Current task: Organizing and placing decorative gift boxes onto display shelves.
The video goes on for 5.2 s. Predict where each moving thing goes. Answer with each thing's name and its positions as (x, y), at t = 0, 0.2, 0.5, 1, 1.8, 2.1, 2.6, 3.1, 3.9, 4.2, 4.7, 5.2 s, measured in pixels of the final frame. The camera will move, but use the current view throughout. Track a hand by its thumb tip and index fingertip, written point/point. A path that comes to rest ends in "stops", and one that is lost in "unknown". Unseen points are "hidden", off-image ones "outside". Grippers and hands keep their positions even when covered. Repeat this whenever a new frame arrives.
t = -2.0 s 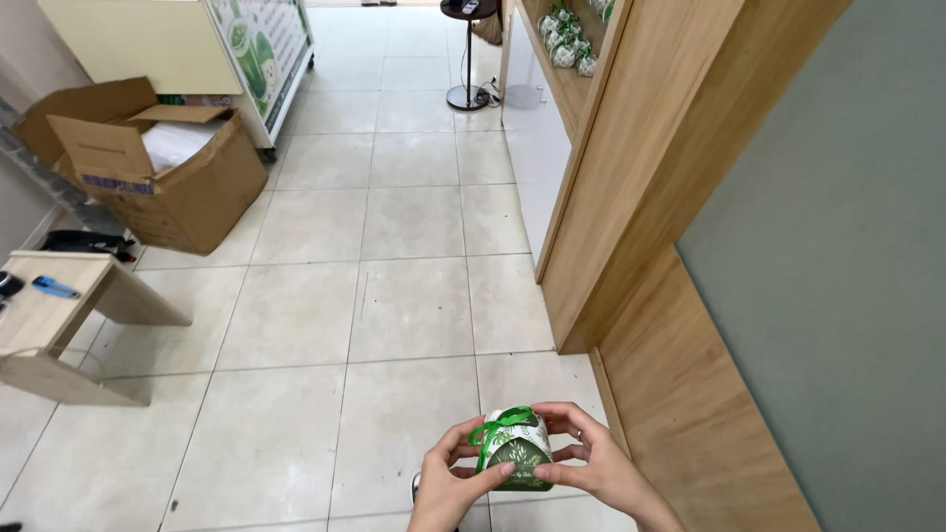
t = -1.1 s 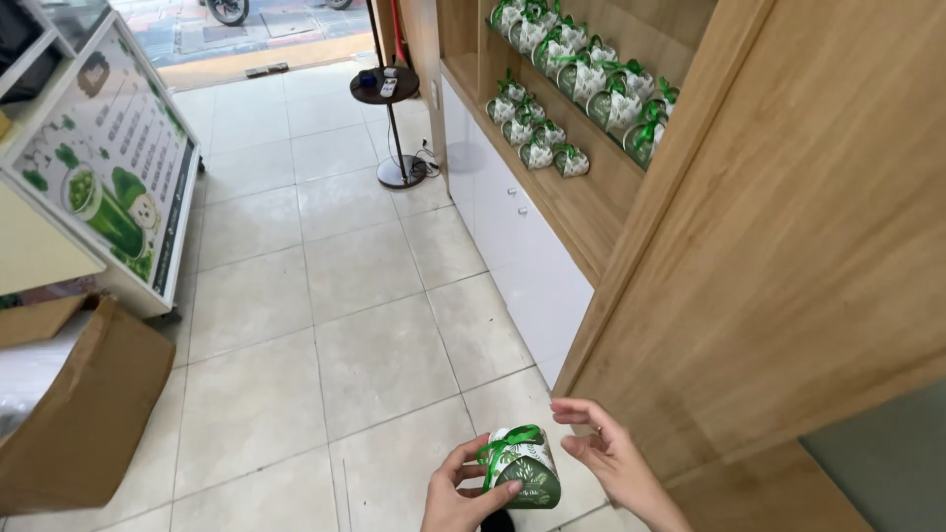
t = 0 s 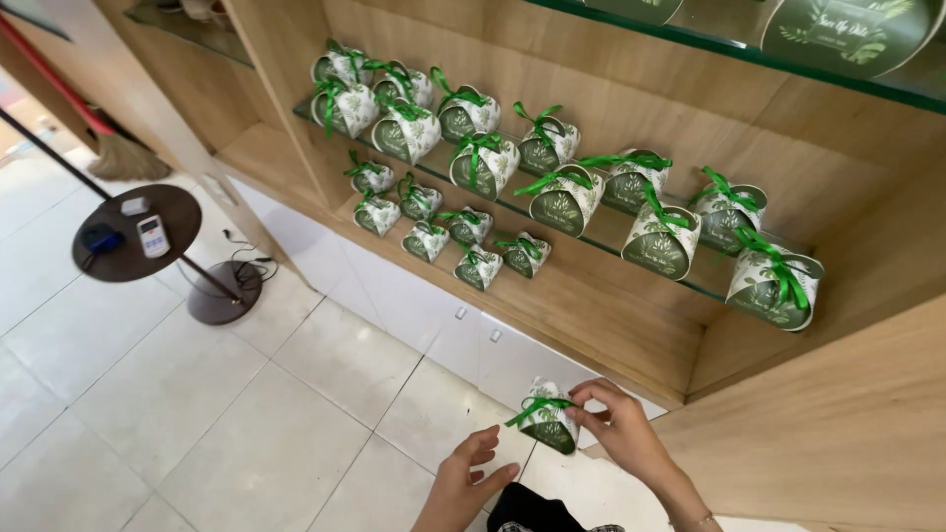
green and white gift box with ribbon: (548, 417) (547, 354) (544, 306) (536, 310) (538, 314) (538, 314) (538, 314) hidden hidden hidden hidden hidden
left hand: (515, 466)/(495, 430) (509, 405)/(492, 371) (519, 351)/(505, 314) (514, 350)/(513, 322) (505, 345)/(507, 307) (503, 389)/(519, 359) (533, 518)/(551, 511) outside outside outside outside unknown
right hand: (569, 411)/(573, 410) (561, 351)/(566, 347) (551, 300)/(557, 292) (541, 299)/(545, 293) (537, 297)/(562, 272) (556, 386)/(579, 371) outside outside outside outside unknown

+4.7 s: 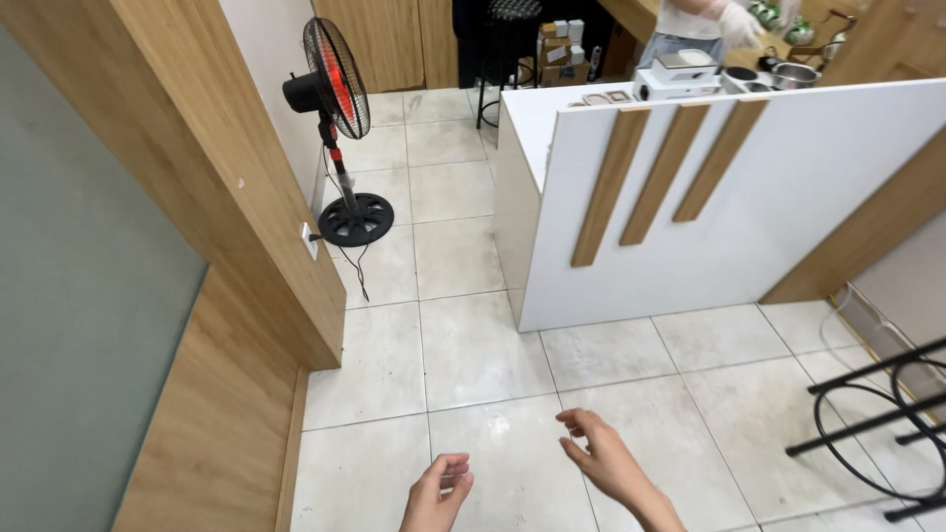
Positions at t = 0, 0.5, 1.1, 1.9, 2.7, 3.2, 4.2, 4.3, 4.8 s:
left hand: (468, 474)/(466, 464) (429, 259)/(429, 257) (435, 123)/(437, 125) (454, 30)/(457, 32) outside outside outside outside outside
right hand: (560, 439)/(559, 423) (485, 244)/(488, 238) (473, 125)/(477, 126) (487, 30)/(491, 32) (550, 5)/(555, 7) outside outside outside outside

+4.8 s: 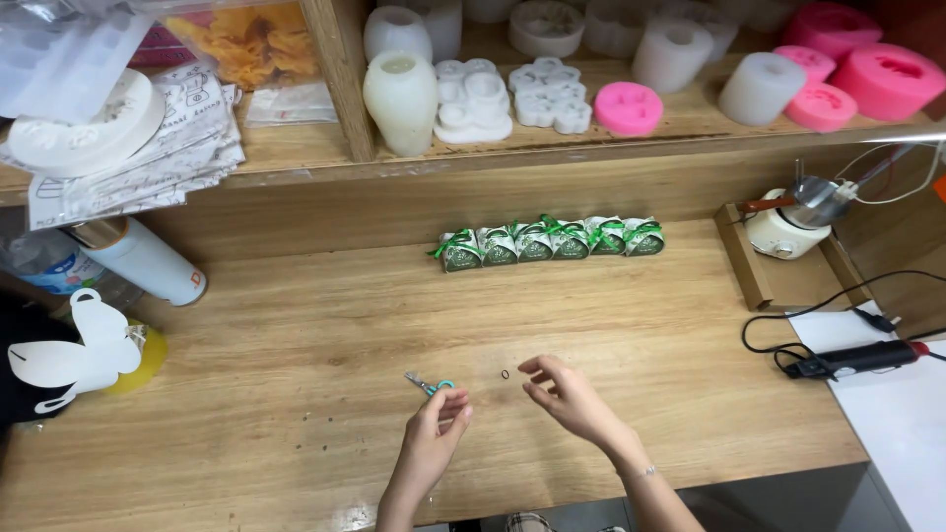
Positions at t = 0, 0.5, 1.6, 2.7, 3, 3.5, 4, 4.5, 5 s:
green and white gift box with ribbon: (460, 250) (460, 250) (405, 347) outside outside hidden hidden hidden hidden
left hand: (469, 410)/(464, 394) (444, 378)/(425, 352) (444, 416)/(372, 403) outside outside unknown
right hand: (526, 385)/(522, 370) (486, 276)/(483, 258) (420, 337)/(405, 332) outside outside unknown

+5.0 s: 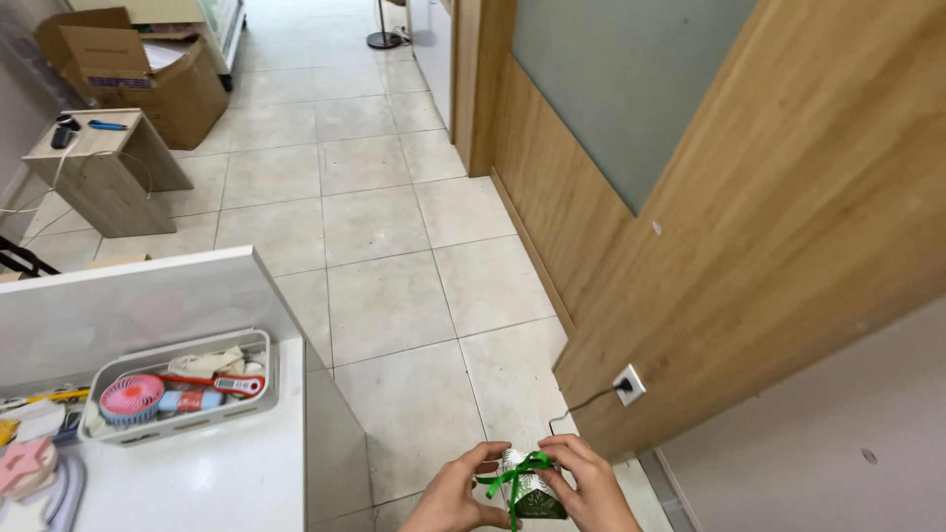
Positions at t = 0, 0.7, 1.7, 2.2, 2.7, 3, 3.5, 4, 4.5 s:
green and white gift box with ribbon: (531, 485) (449, 215) (419, 55) (390, 11) outside outside outside outside hidden
left hand: (516, 530)/(510, 450) (439, 223)/(434, 207) (416, 67)/(408, 58) (384, 21)/(385, 13) outside outside outside outside outside
right hand: (542, 471)/(539, 455) (456, 202)/(454, 196) (422, 44)/(420, 43) (394, 4)/(393, 1) outside outside outside outside outside

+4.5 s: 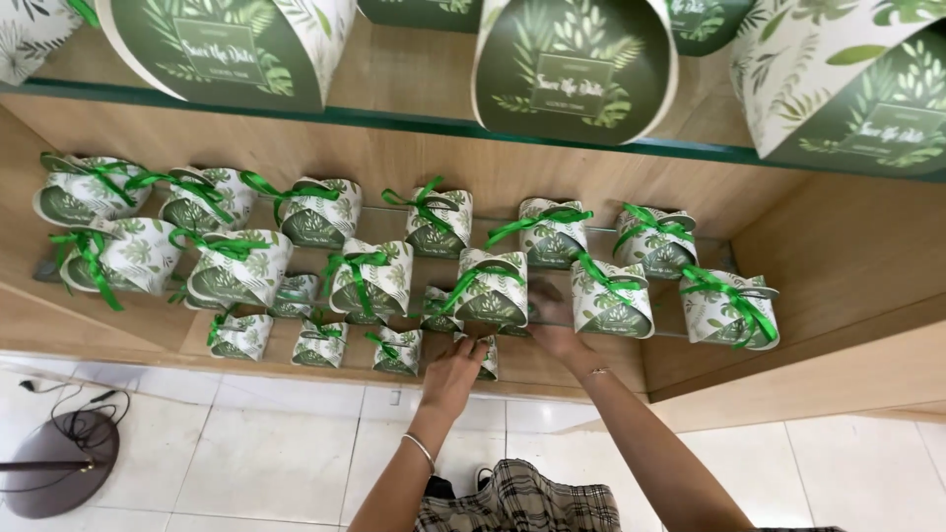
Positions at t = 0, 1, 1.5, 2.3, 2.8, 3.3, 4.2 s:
left hand: (459, 371)/(482, 345) (461, 375)/(480, 349) (477, 387)/(477, 330) (454, 375)/(463, 332) (460, 387)/(474, 335) (484, 420)/(501, 347) outside
right hand: (521, 321)/(517, 294) (512, 334)/(518, 295) (527, 331)/(536, 315) (523, 349)/(519, 345) (529, 388)/(526, 384) (573, 505)/(572, 495) outside

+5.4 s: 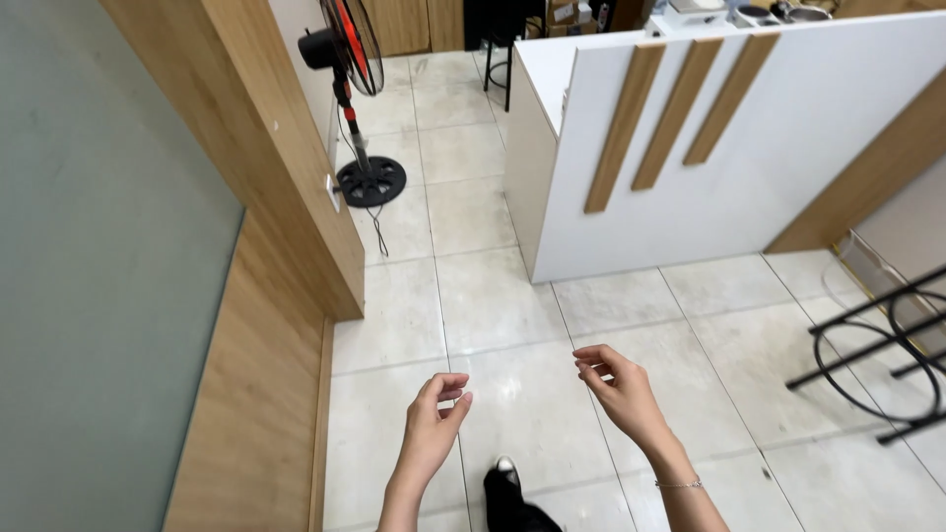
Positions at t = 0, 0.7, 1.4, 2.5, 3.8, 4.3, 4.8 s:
left hand: (469, 395)/(466, 381) (435, 153)/(434, 151) (423, 35)/(423, 36) outside outside outside outside
right hand: (582, 367)/(576, 356) (512, 137)/(511, 137) (485, 29)/(484, 32) outside outside outside outside

